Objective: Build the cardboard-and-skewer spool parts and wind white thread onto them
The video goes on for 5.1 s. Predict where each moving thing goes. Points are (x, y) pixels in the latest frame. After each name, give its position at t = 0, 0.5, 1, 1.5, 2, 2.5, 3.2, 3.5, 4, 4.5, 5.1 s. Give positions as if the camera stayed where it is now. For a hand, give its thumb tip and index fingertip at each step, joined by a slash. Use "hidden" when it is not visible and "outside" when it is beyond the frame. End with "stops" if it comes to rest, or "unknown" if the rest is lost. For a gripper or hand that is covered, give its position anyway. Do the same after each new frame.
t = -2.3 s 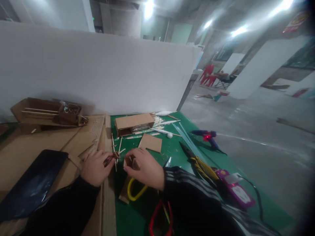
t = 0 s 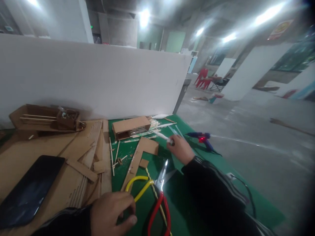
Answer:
small white thread ball: (171, 141) (143, 195) (141, 187) (143, 187) (143, 180) (142, 170) (139, 181) (138, 185) (140, 186) (140, 180) (138, 181)
skewer wound with white thread: (160, 135) (119, 185) (121, 174) (120, 178) (117, 188) (122, 187) (120, 183) (120, 181) (121, 182) (123, 185) (123, 194)
left hand: (135, 216)/(132, 215) (133, 192)/(136, 184) (126, 179)/(127, 186) (128, 180)/(129, 187) (133, 190)/(127, 195) (139, 182)/(136, 193) (131, 175)/(129, 191) (131, 173)/(129, 185) (135, 174)/(133, 183) (138, 178)/(136, 187) (137, 186)/(135, 197)
right hand: (169, 142)/(169, 141) (141, 202)/(139, 191) (141, 193)/(136, 182) (146, 187)/(138, 183) (145, 179)/(140, 174) (142, 175)/(142, 168) (139, 183)/(136, 177) (139, 187)/(134, 181) (144, 188)/(138, 177) (142, 184)/(137, 176) (139, 185)/(135, 177)

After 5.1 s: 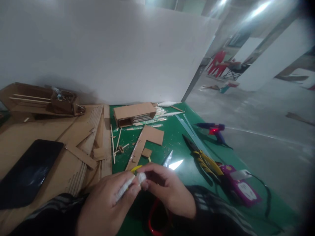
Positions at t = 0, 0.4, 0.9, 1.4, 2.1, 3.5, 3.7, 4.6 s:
small white thread ball: (141, 178) (140, 194) (142, 191) (145, 176) (141, 175) (143, 190) (149, 169) (194, 162)
skewer wound with white thread: (122, 191) (119, 184) (121, 179) (125, 184) (128, 187) (122, 176) (116, 172) (130, 180)
left hand: (139, 185)/(137, 195) (136, 180)/(131, 187) (139, 174)/(135, 180) (138, 175)/(135, 183) (141, 185)/(138, 193) (137, 176)/(132, 182) (131, 172)/(126, 181) (124, 187)/(128, 186)
right hand: (141, 183)/(137, 173) (144, 203)/(142, 181) (145, 199)/(138, 184) (146, 180)/(144, 170) (141, 179)/(140, 172) (146, 199)/(141, 179) (149, 175)/(146, 163) (198, 166)/(191, 152)

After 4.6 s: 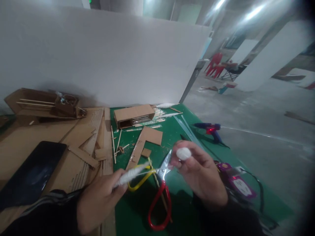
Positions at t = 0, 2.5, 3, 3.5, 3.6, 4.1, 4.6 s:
small white thread ball: (184, 154) hidden (297, 129) (153, 171) (143, 174) (135, 165) (136, 170)
skewer wound with white thread: (129, 176) hidden hidden (48, 185) stops

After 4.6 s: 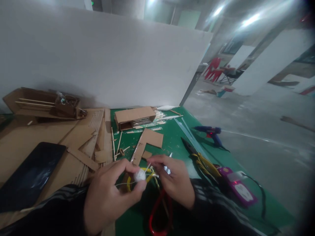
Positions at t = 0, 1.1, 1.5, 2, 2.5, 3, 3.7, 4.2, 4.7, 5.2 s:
small white thread ball: (140, 176) (144, 172) (140, 166) (142, 177) (148, 181) (144, 169) (147, 182) (145, 174) (145, 172) (148, 183)
left hand: (139, 180)/(136, 177) (144, 176)/(146, 165) (141, 171)/(141, 161) (141, 180)/(146, 174) (146, 184)/(145, 176) (143, 173)/(146, 163) (146, 187)/(145, 173) (145, 178)/(148, 169) (146, 175)/(148, 169) (147, 185)/(146, 178)
right hand: (154, 162)/(147, 162) (142, 177)/(142, 189) (147, 178)/(143, 184) (150, 177)/(146, 181) (154, 169)/(148, 168) (146, 179)/(142, 185) (155, 177)/(149, 177) (147, 174)/(144, 180) (154, 185)/(150, 188) (153, 174)/(147, 174)

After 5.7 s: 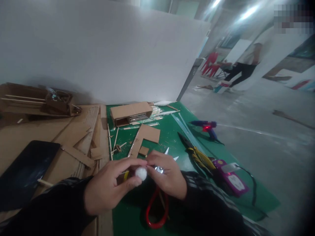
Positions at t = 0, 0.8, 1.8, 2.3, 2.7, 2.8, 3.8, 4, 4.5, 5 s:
small white thread ball: (141, 174) hidden (134, 166) (134, 167) (136, 173) (137, 173) (134, 163) (138, 171) (141, 181) (136, 169)
skewer wound with white thread: (46, 183) (107, 209) (113, 216) stops
right hand: (144, 165)/(140, 170) (136, 181)/(130, 183) (132, 181)/(129, 161) (136, 170)/(130, 169) (138, 174)/(137, 184) (137, 177)/(136, 187) (138, 191)/(139, 200) (146, 199)/(148, 209) (147, 165)/(143, 172) (135, 173)/(134, 183)

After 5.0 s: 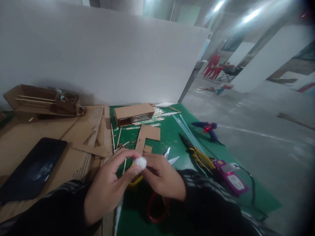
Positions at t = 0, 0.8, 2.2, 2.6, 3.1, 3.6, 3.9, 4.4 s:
small white thread ball: (140, 163) (144, 172) (137, 158) (143, 169) (144, 175) (137, 159) (138, 161) (141, 171)
skewer wound with white thread: (119, 209) (119, 209) (118, 204) (124, 174) (104, 162) (109, 159) (112, 157) (117, 154)
left hand: (138, 165)/(140, 159) (144, 174)/(145, 169) (138, 159)/(136, 150) (143, 170)/(143, 165) (139, 177)/(138, 162) (137, 162)/(142, 155) (138, 164)/(141, 155) (140, 175)/(141, 162)
right hand: (139, 167)/(138, 176) (152, 169)/(149, 175) (145, 180)/(142, 185) (153, 172)/(150, 175) (143, 161)/(140, 163) (141, 167)/(140, 173) (147, 177)/(143, 180) (148, 166)/(144, 168)

